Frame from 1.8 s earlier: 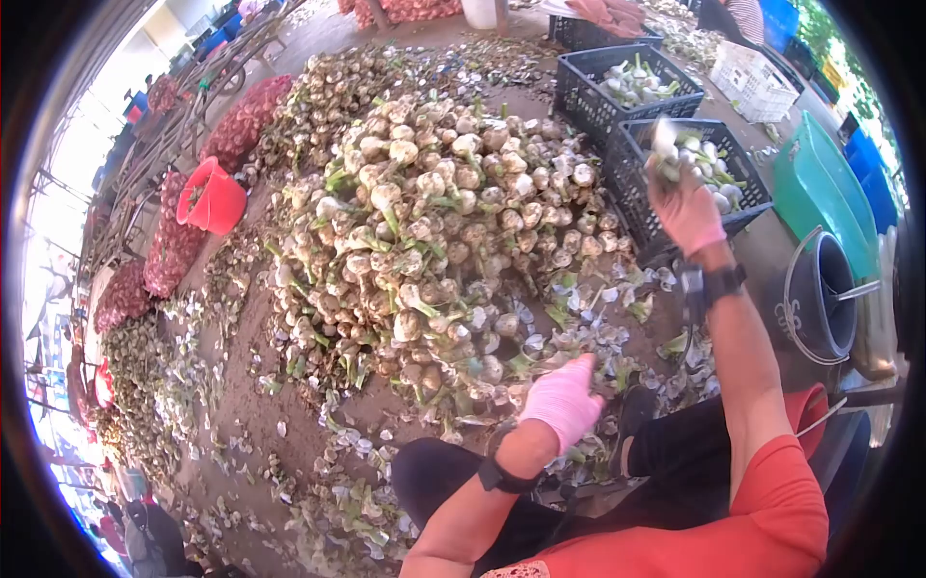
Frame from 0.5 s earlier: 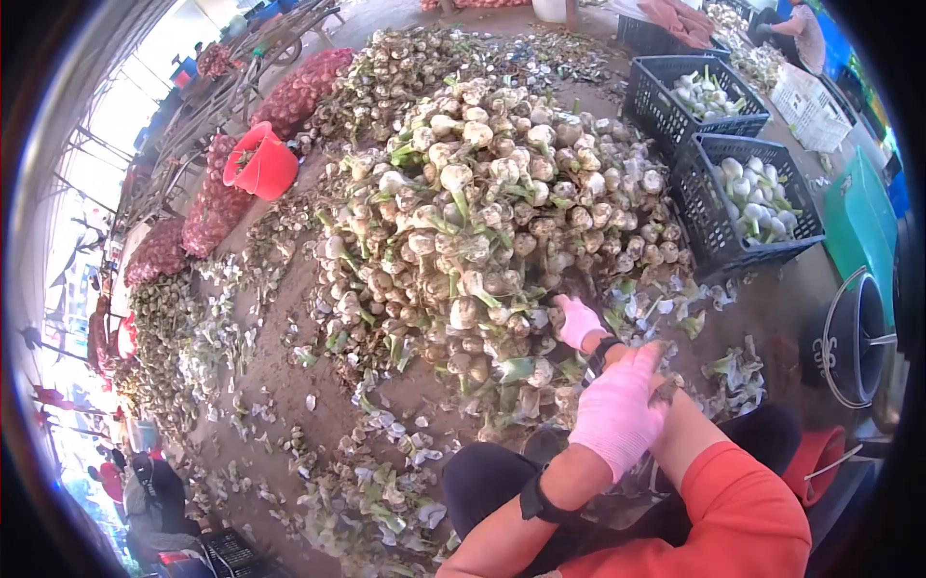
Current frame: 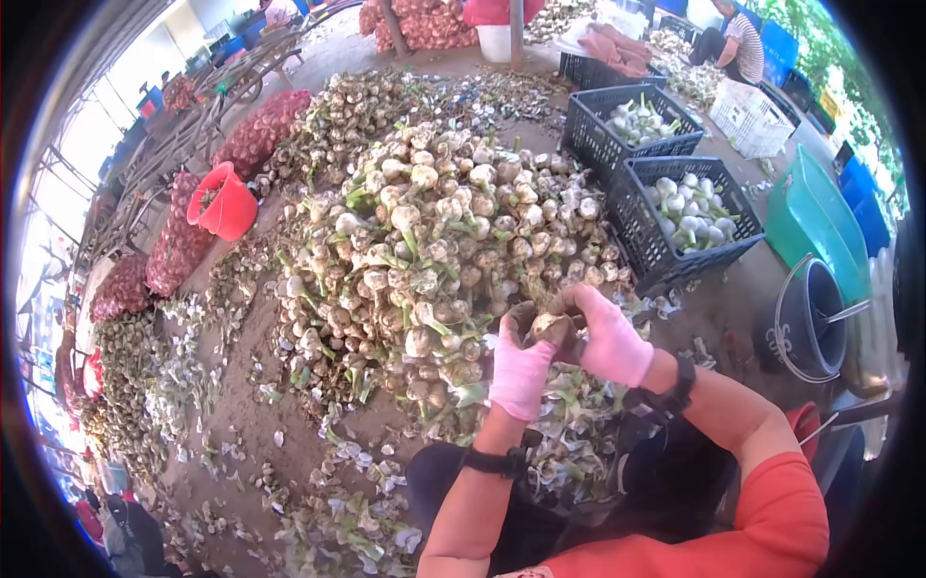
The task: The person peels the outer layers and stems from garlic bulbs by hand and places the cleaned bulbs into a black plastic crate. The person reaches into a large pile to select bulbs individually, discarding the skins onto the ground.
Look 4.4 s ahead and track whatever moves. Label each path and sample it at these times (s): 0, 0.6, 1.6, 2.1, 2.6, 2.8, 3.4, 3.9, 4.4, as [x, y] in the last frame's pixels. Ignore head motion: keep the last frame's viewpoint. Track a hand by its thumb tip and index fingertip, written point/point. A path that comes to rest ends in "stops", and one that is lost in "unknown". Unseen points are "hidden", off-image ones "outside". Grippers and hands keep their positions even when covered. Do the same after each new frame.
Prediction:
garlic bulb with green stem: [547, 327] [599, 347] [621, 358] [614, 345] [613, 353] [620, 379] [608, 356] hidden hidden
left hand: [560, 327]/[530, 302] [620, 360]/[595, 316] [623, 378]/[615, 334] [620, 363]/[608, 331] [614, 351]/[611, 333] [613, 374]/[614, 357] [617, 383]/[594, 331] [638, 413]/[639, 363] [611, 393]/[608, 341]
right hand: [554, 338]/[561, 300] [601, 320]/[608, 313] [634, 302]/[633, 294] [641, 353]/[635, 326] [642, 363]/[638, 332] [639, 350]/[632, 327] [620, 366]/[609, 339] [628, 289]/[622, 283] [528, 386]/[519, 368]

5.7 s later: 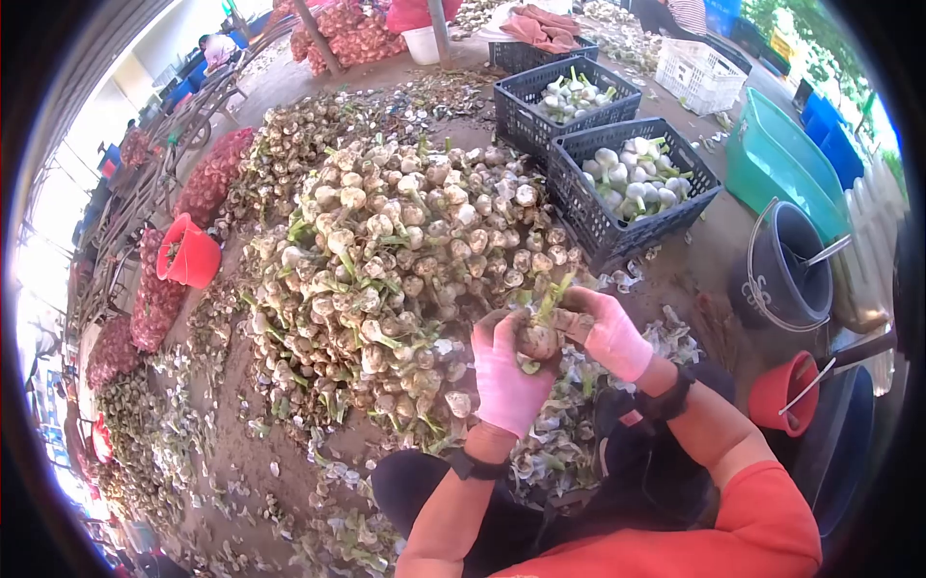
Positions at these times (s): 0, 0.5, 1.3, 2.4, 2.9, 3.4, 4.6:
garlic bulb with green stem: [538, 338] [524, 353] [527, 335] [560, 348] [557, 363] [579, 232] hidden
garlic bulb with long green stem: [457, 403] [457, 403] [457, 403] [457, 403] [457, 403] [457, 403] [516, 329]
left hand: [550, 355]/[522, 312] [550, 368]/[518, 326] [545, 361]/[522, 314] [540, 359]/[544, 330] [554, 379]/[536, 329] [569, 385]/[542, 332] [503, 365]/[472, 322]
right hand: [554, 319]/[547, 306] [544, 330]/[544, 323] [563, 330]/[553, 320] [574, 344]/[572, 330] [581, 343]/[569, 331] [591, 267]/[580, 250] [501, 331]/[482, 323]

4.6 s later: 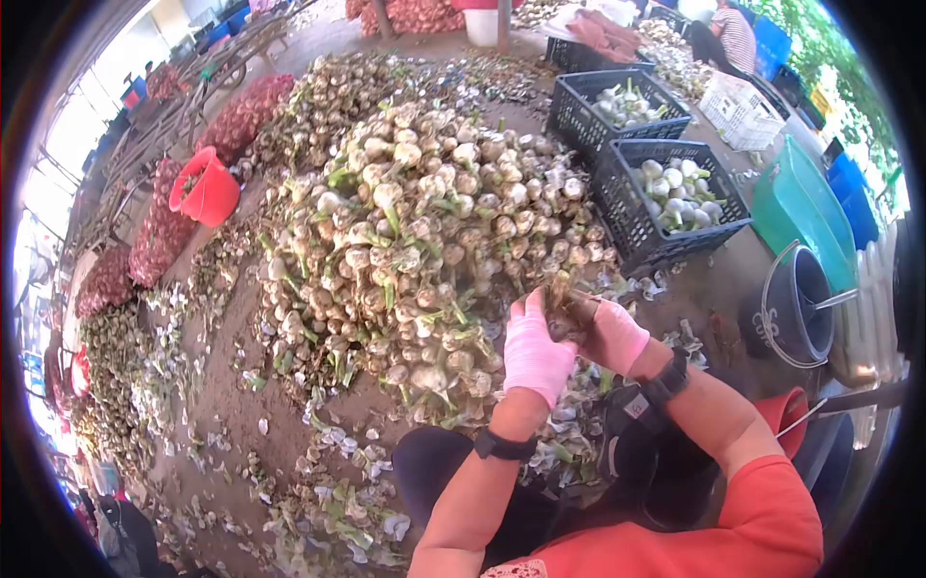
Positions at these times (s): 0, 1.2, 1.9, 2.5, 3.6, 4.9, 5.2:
garlic bulb with long green stem: [560, 312] [606, 311] [624, 330] [605, 320] [600, 332] [587, 318] [592, 322]
left hand: [564, 340]/[540, 293] [608, 328]/[592, 297] [621, 351]/[608, 305] [604, 328]/[594, 306] [607, 337]/[584, 316] [598, 326]/[578, 295] [602, 347]/[573, 294]
right hand: [567, 307]/[547, 296] [619, 305]/[609, 301] [638, 290]/[623, 269] [626, 322]/[623, 305] [622, 334]/[617, 315] [602, 325]/[598, 307] [597, 300]/[591, 297]

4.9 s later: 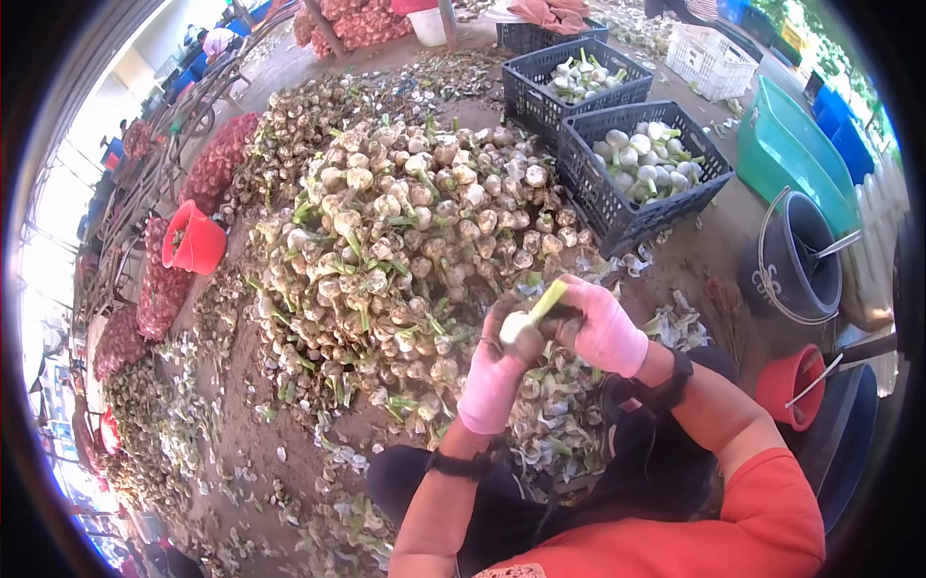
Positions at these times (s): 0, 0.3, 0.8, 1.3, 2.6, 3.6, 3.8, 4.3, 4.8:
garlic bulb with long green stem: [518, 329] [526, 332] [522, 334] [541, 336] [533, 342] [555, 362] [551, 352] [571, 375] [608, 232]
left hand: [532, 336]/[518, 302] [551, 352]/[510, 303] [551, 356]/[512, 307] [504, 316]/[550, 312] [529, 347]/[521, 323] [546, 367]/[549, 339] [548, 358]/[539, 318] [575, 385]/[553, 320] [559, 348]/[548, 321]
right hand: [540, 333]/[534, 314] [528, 309]/[525, 304] [543, 322]/[536, 315] [566, 324]/[557, 315] [560, 329]/[545, 315] [589, 313]/[566, 295] [587, 333]/[558, 308] [585, 317]/[571, 304] [610, 259]/[593, 243]

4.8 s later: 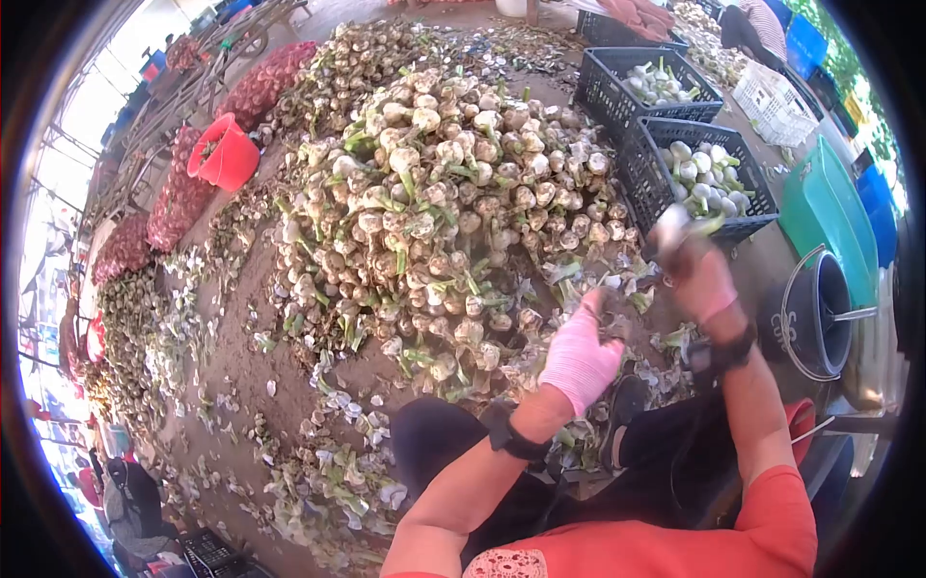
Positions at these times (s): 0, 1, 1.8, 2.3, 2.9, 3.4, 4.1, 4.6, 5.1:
small garlic bulb with green stem: hidden [507, 292] [595, 302] [603, 313] [583, 309] [575, 304] [590, 319] [583, 319] [594, 313]
left hand: [614, 330]/[609, 301] [550, 320]/[547, 259] [607, 329]/[592, 281] [605, 312]/[596, 281] [609, 325]/[586, 286] [588, 326]/[579, 270] [592, 345]/[584, 265] [592, 331]/[572, 270] [591, 310]/[580, 285]
right hand: [669, 258]/[660, 238] [530, 286]/[525, 277] [610, 284]/[607, 277] [631, 310]/[621, 292] [621, 310]/[610, 296] [625, 299]/[604, 263] [618, 319]/[609, 305] [608, 332]/[603, 307] [629, 316]/[616, 313]

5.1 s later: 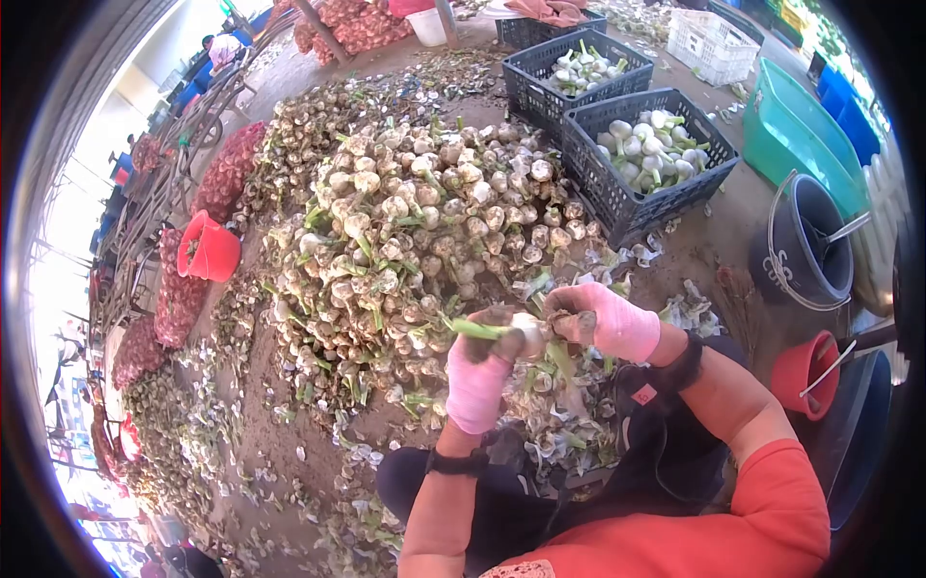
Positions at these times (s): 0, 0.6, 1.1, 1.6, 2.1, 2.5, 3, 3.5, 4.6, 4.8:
small garlic bulb with green stem: [524, 335] [502, 331] [587, 57] hidden hidden hidden hidden hidden hidden hidden
garlic bulb with thick green stem: hidden hidden hidden [502, 340] [490, 309] [507, 311] [535, 324] stops
left hand: [516, 334]/[507, 312] [478, 321]/[478, 296] [544, 332]/[535, 301] [572, 370]/[576, 333] [506, 337]/[483, 294] [532, 333]/[491, 289] [550, 341]/[521, 298] [522, 335]/[523, 294] [544, 358]/[519, 296] [543, 358]/[520, 300]
right hand: [559, 330]/[549, 329] [573, 356]/[551, 317] [593, 128]/[585, 124] [508, 349]/[497, 332] [503, 303]/[484, 297] [518, 287]/[511, 281] [544, 298]/[548, 291] [553, 305]/[543, 298] [569, 310]/[548, 275] [560, 318]/[548, 286]

